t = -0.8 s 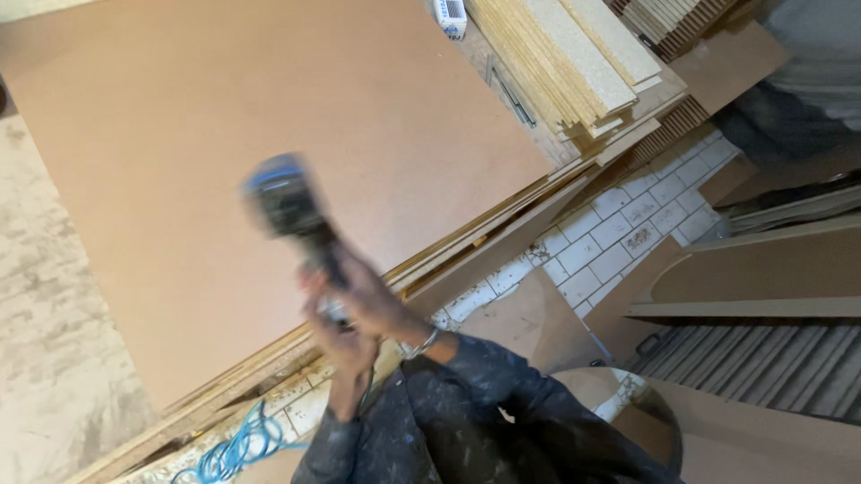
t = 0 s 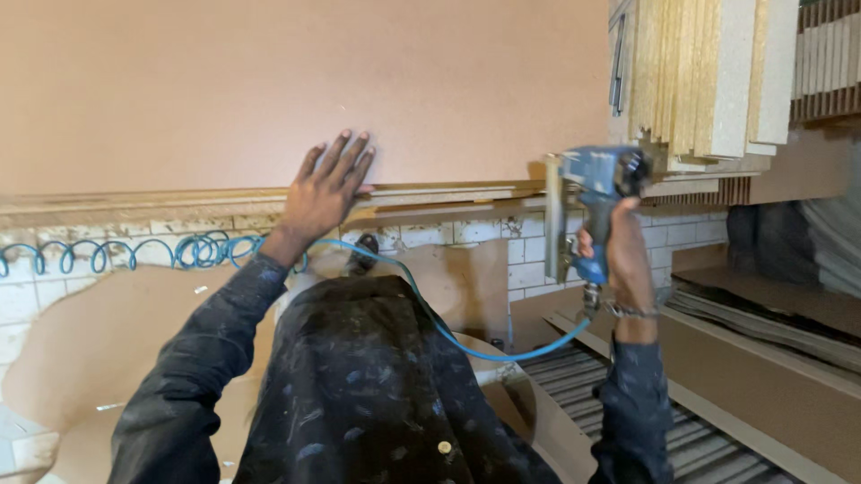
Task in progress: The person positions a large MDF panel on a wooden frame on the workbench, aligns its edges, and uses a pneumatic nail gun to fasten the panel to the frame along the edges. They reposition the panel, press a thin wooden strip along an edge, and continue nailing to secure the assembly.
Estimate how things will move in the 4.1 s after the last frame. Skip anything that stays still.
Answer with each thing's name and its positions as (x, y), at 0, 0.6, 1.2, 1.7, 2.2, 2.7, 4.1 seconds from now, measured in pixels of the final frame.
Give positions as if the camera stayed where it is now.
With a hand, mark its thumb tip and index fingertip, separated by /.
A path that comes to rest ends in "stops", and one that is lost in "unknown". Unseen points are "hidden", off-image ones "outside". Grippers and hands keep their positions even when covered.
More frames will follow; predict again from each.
blue pneumatic nail gun with hose: (593, 204) (550, 158) (433, 89) stops
large brown MDF panel: (296, 87) (316, 81) (331, 78) (332, 106) (360, 100) (343, 113) (333, 122)
left hand: (374, 189)/(371, 149) (358, 198)/(367, 186) (184, 202)/(128, 193) (165, 205)/(157, 199) (183, 201)/(146, 199) (184, 192)/(152, 194) (161, 191)/(134, 147)
right hand: (633, 196)/(583, 209) (556, 154)/(548, 178) (579, 170)/(587, 175) (548, 181)/(551, 180) (544, 177)/(551, 175) (543, 179)/(547, 180) (553, 189)/(549, 192)

